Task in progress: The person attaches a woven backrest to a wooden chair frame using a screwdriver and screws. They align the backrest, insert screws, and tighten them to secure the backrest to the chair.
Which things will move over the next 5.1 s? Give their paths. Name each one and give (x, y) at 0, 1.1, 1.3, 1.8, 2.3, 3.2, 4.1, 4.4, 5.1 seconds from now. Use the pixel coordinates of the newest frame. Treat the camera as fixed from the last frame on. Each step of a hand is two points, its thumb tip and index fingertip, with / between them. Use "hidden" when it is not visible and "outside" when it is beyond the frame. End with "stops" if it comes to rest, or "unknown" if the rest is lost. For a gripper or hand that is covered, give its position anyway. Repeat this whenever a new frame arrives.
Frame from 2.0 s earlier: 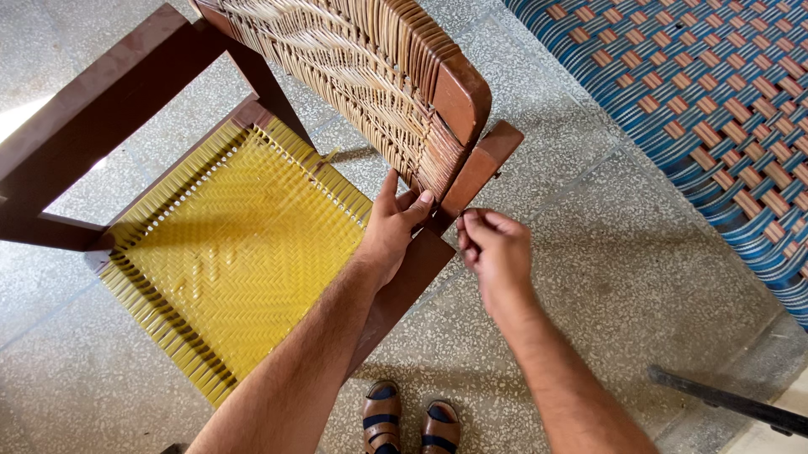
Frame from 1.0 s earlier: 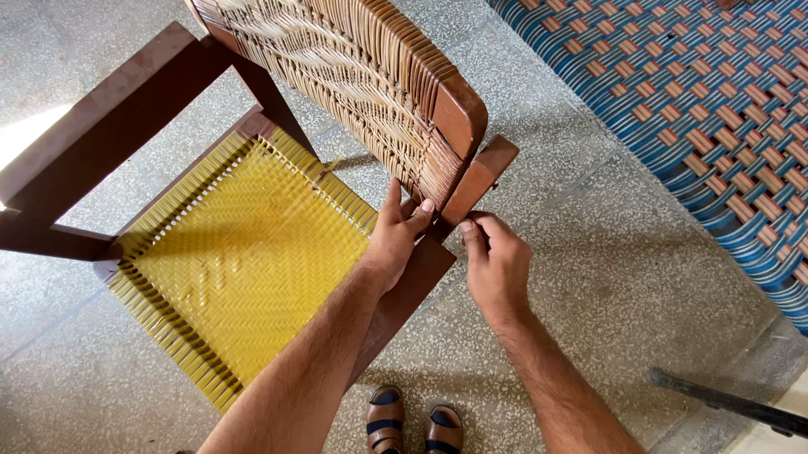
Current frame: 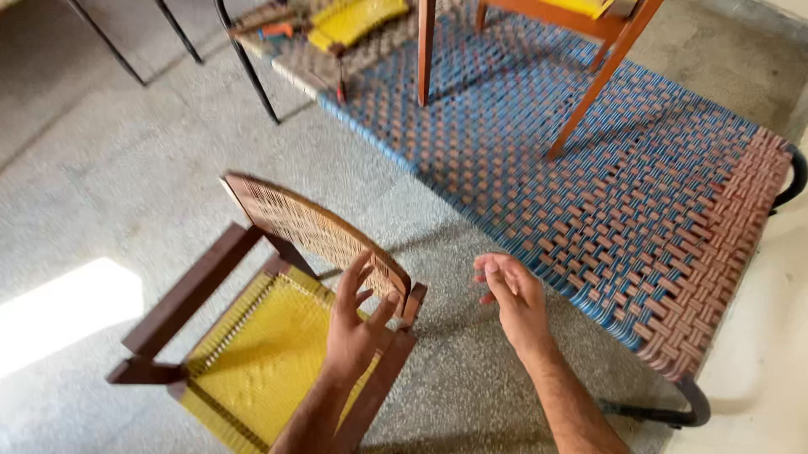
red and black screwdriver: hidden (349, 100) (349, 100) (349, 100) (347, 114) (101, 32) (124, 190) (126, 216) (126, 229)
left hand: (395, 297)/(368, 254) (359, 58)/(323, 45) (321, 42)/(294, 35) (290, 29)/(283, 29) (277, 52)/(273, 57) (54, 36)/(57, 42) (158, 209)/(160, 223) (153, 237)/(161, 252) (143, 248)/(152, 265)
right hand: (489, 268)/(475, 264) (437, 26)/(429, 32) (390, 26)/(389, 32) (350, 85)/(360, 78) (343, 122)/(348, 119) (117, 36)/(96, 32) (109, 174)/(108, 190) (113, 200)/(113, 218) (118, 217)/(117, 234)

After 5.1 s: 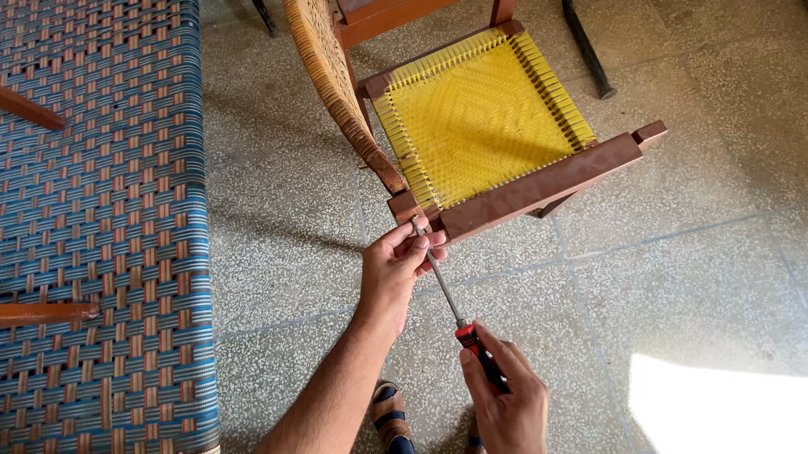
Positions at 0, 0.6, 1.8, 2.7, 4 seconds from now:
red and black screwdriver: (460, 320) (460, 316) (459, 287) (447, 279) (448, 271)
left hand: (424, 240)/(425, 219) (428, 236)/(430, 214) (405, 212)/(405, 158) (402, 200)/(406, 151) (400, 196)/(405, 144)
right hand: (466, 354)/(480, 323) (466, 349)/(480, 322) (463, 310)/(463, 309) (449, 284)/(441, 303) (446, 276)/(445, 301)

